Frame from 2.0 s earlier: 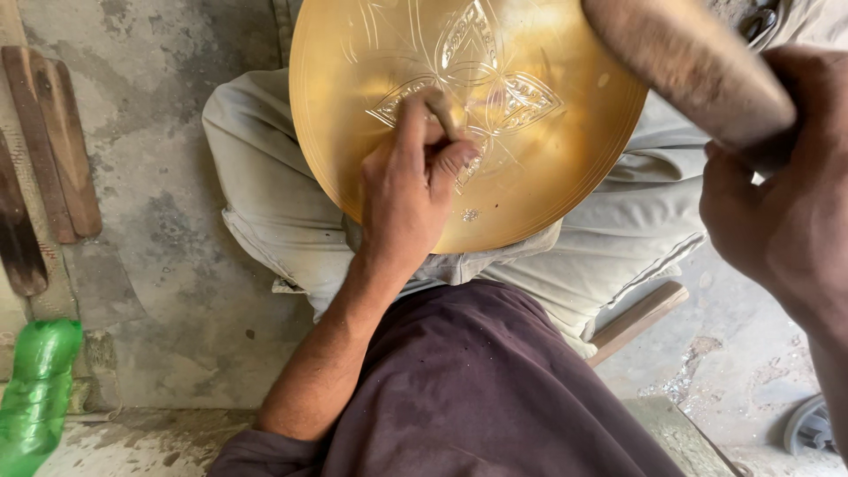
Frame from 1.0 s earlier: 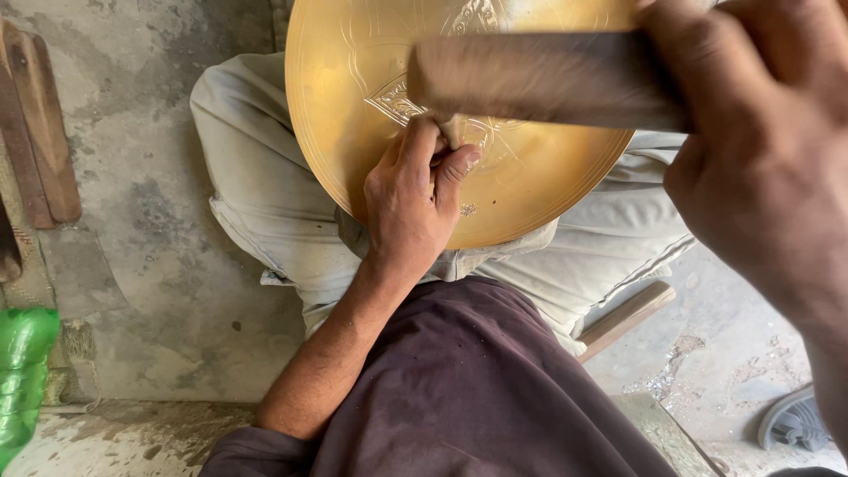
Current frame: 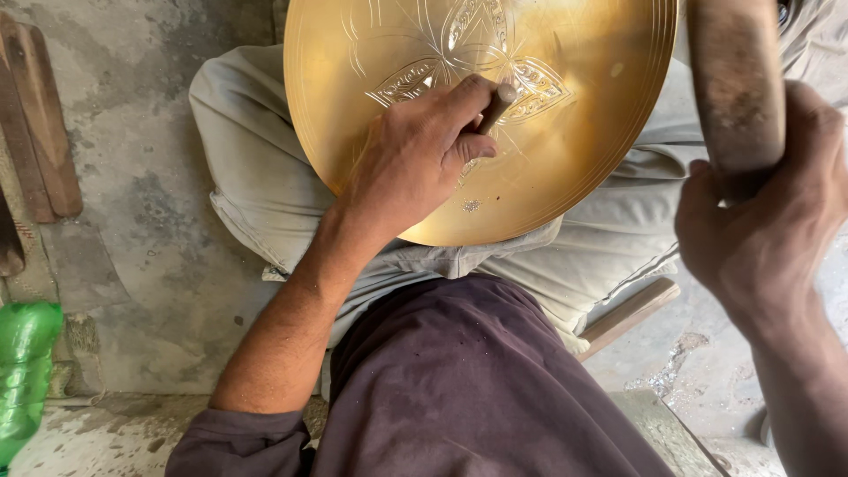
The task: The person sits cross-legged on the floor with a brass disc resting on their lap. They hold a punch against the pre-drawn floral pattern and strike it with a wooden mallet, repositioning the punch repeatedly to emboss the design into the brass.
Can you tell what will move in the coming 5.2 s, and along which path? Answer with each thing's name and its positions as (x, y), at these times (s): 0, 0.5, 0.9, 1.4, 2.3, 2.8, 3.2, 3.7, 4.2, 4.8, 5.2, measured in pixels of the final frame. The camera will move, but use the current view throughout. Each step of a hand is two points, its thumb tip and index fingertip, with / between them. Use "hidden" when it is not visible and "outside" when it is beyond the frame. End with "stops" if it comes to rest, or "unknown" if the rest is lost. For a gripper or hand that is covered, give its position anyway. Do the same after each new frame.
wooden mallet stick: (742, 133) (739, 108) (699, 95) (605, 89) (664, 140) (656, 144) (648, 143) (677, 139) (635, 149) (643, 146) (625, 147)
small metal punch: (492, 113) (508, 122) (490, 121) (443, 145) (482, 129) (483, 132) (484, 127) (485, 131) (483, 134) (479, 133) (488, 137)
left hand: (502, 143)/(494, 102) (492, 135)/(508, 112) (490, 134)/(501, 101) (470, 150)/(445, 148) (484, 152)/(487, 121) (482, 149)/(486, 122) (482, 153)/(489, 119) (481, 156)/(492, 118) (477, 158)/(484, 125) (473, 152)/(483, 122) (481, 159)/(504, 123)
right hand: (731, 157)/(774, 106) (706, 140)/(722, 91) (699, 119)/(713, 60) (665, 60)/(634, 18) (609, 163)/(645, 145) (599, 173)/(636, 145) (606, 169)/(651, 136) (613, 166)/(657, 140) (596, 171)/(637, 132) (594, 170)/(628, 141) (618, 180)/(634, 144)

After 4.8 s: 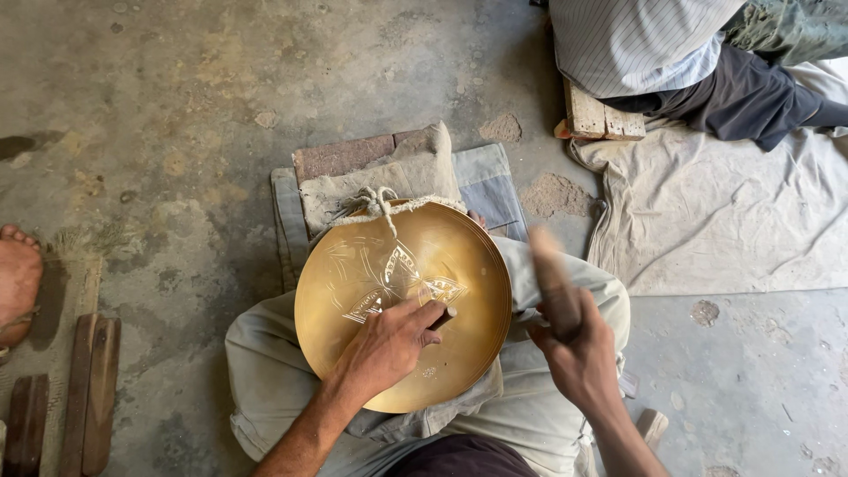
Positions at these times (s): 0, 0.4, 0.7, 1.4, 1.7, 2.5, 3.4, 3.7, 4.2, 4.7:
wooden mallet stick: (560, 302) (548, 306) (562, 318) (567, 306) (553, 294) (478, 277) (520, 263) (522, 264) (486, 248) (491, 248)
small metal punch: (439, 321) (445, 322) (445, 319) (444, 318) (405, 310) (397, 317) (382, 308) (401, 304) (400, 310) (404, 311)
left hand: (438, 335)/(439, 312) (445, 339)/(453, 309) (447, 336)/(449, 307) (448, 333)/(447, 304) (427, 322)/(410, 312) (417, 324)/(401, 324) (400, 314)/(387, 306) (419, 315)/(402, 306) (420, 320)/(403, 312) (423, 322)/(406, 316)
right hand: (535, 327)/(549, 301) (555, 331)/(553, 302) (558, 328)/(553, 295) (541, 327)/(560, 299) (556, 311)/(557, 279) (505, 287)/(484, 252) (528, 280)/(529, 239) (538, 280)/(526, 237) (507, 264)/(492, 224) (503, 264)/(495, 231)

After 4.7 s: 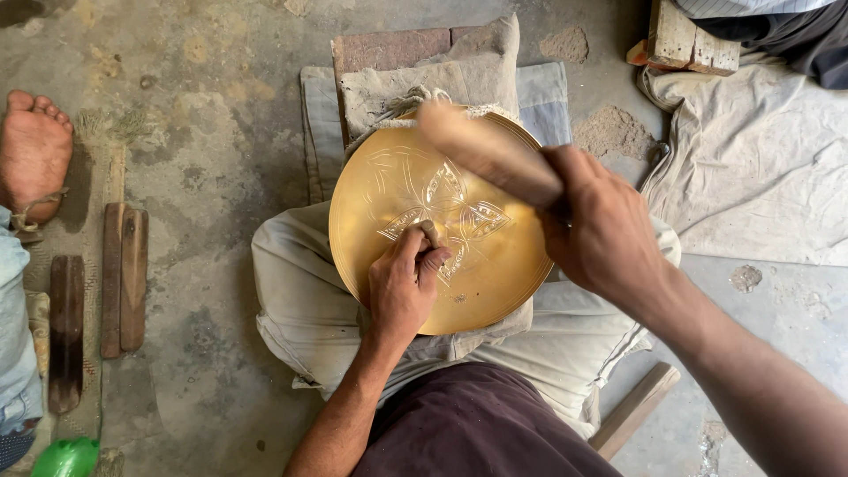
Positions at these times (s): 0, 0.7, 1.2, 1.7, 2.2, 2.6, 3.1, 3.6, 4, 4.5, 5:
wooden mallet stick: (537, 180) (580, 220) (584, 328) (587, 285) (590, 225) (582, 207) (586, 200) (561, 209) (593, 278) (606, 319) (579, 275)
small metal punch: (432, 236) (451, 243) (488, 274) (478, 256) (432, 226) (431, 230) (433, 232) (441, 234) (470, 250) (488, 263) (468, 243)
left hand: (451, 249)/(433, 241) (463, 260)/(455, 232) (477, 265)/(504, 266) (466, 267)/(493, 240) (452, 238)/(430, 229) (449, 241)/(433, 231) (451, 241)/(431, 233) (455, 248)/(437, 231) (464, 265)/(478, 233) (455, 256)/(498, 250) (461, 259)/(478, 228)
right hand: (546, 198)/(544, 161) (570, 237)/(580, 195) (592, 338)/(600, 310) (598, 287)/(597, 262) (610, 232)/(599, 197) (580, 209)/(562, 183) (563, 204)/(557, 181) (582, 221)/(565, 181) (603, 288)/(605, 258) (562, 331)/(593, 313) (595, 284)/(589, 256)

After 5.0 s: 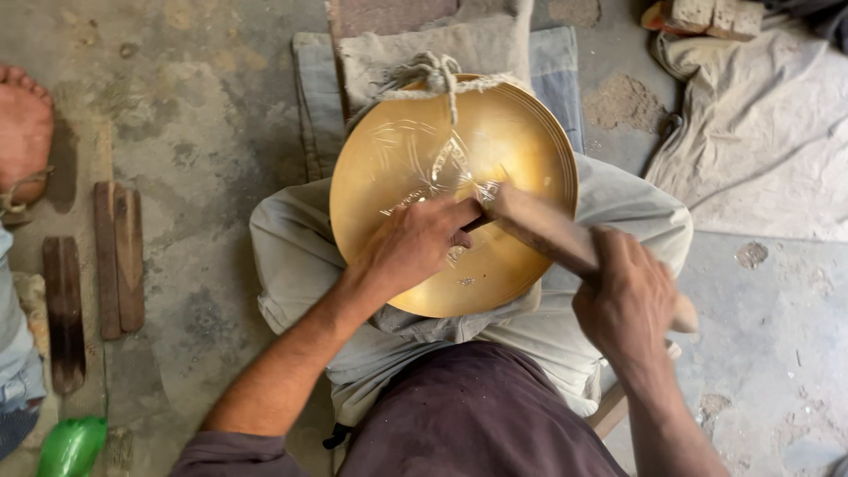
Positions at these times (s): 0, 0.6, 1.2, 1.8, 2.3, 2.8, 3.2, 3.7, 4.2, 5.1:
wooden mallet stick: (586, 254) (583, 163) (538, 148) (579, 245) (570, 274) (613, 225) (571, 158) (552, 166) (637, 188) (632, 247)
small metal punch: (473, 223) (426, 201) (430, 205) (465, 219) (474, 229) (422, 213) (415, 223) (425, 220) (438, 214) (487, 212)
left hand: (466, 239)/(483, 207) (447, 211)/(426, 206) (449, 219)/(430, 210) (455, 227)/(478, 209) (460, 229)/(490, 221) (445, 220)/(429, 214) (445, 224)/(426, 216) (453, 221)/(438, 221) (461, 220)/(442, 217) (479, 224)/(498, 195)
right hand: (602, 264)/(596, 235) (565, 179)/(591, 142) (560, 153)/(556, 120) (588, 255)/(586, 219) (569, 279)/(580, 254) (581, 250)/(616, 214) (588, 161)/(578, 115) (555, 154)/(535, 129) (590, 188)/(575, 151) (596, 281)/(632, 240)

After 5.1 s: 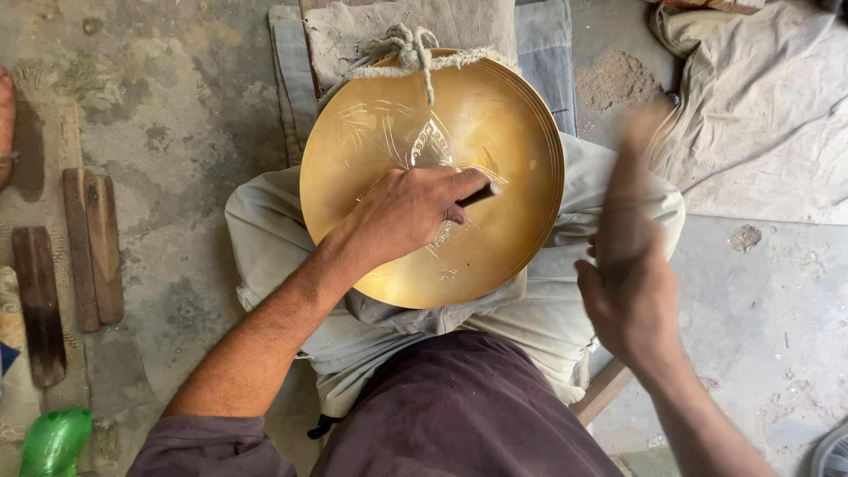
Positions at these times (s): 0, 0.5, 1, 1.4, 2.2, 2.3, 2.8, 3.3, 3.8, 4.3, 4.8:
wooden mallet stick: (623, 232) (597, 228) (627, 198) (612, 190) (649, 171) (596, 201) (611, 183) (600, 203) (593, 223) (616, 213) (616, 198)
small metal punch: (473, 197) (482, 204) (462, 183) (471, 189) (473, 191) (474, 195) (474, 191) (469, 196) (467, 198) (455, 197) (466, 197)
left hand: (465, 209)/(484, 180) (460, 211)/(492, 194) (471, 202)/(461, 179) (472, 206)/(468, 182) (470, 205)/(470, 185) (470, 208)/(478, 182) (467, 205)/(478, 179) (467, 208)/(472, 182) (458, 208)/(476, 183) (458, 214)/(461, 183) (461, 213)/(468, 184)
right hand: (585, 267)/(622, 225) (595, 248)/(607, 207) (618, 210)/(632, 173) (606, 202)/(610, 177) (593, 207)/(611, 182) (606, 205)/(601, 186) (604, 207)/(605, 179) (601, 205)/(603, 182) (594, 240)/(594, 218) (611, 217)/(625, 199) (604, 213)/(616, 183)

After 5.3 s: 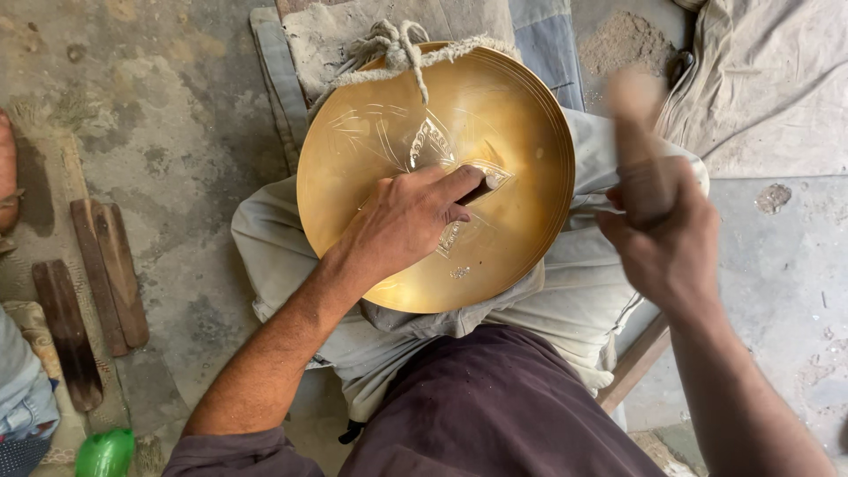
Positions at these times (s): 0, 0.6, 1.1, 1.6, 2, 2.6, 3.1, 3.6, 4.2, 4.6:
wooden mallet stick: (645, 179) (655, 176) (658, 173) (634, 202) (669, 187) (625, 212) (650, 244) (642, 238) (656, 221) (595, 74)
small metal punch: (474, 192) (481, 191) (481, 192) (483, 192) (484, 194) (483, 194) (325, 290) (371, 259) (433, 150) (436, 161)
left hand: (469, 215)/(473, 181) (475, 214)/(481, 174) (475, 215)/(481, 175) (477, 214)/(491, 168) (476, 216)/(483, 178) (472, 210)/(479, 184) (351, 289)/(335, 280) (391, 261)/(376, 251) (455, 156)/(431, 144) (459, 165)/(438, 156)
right hand: (607, 213)/(631, 182) (612, 215)/(637, 183) (606, 219)/(626, 185) (607, 228)/(622, 201) (604, 225)/(617, 204) (606, 237)/(621, 206) (617, 243)/(640, 232) (608, 243)/(625, 234) (617, 243)/(642, 224) (603, 106)/(609, 37)

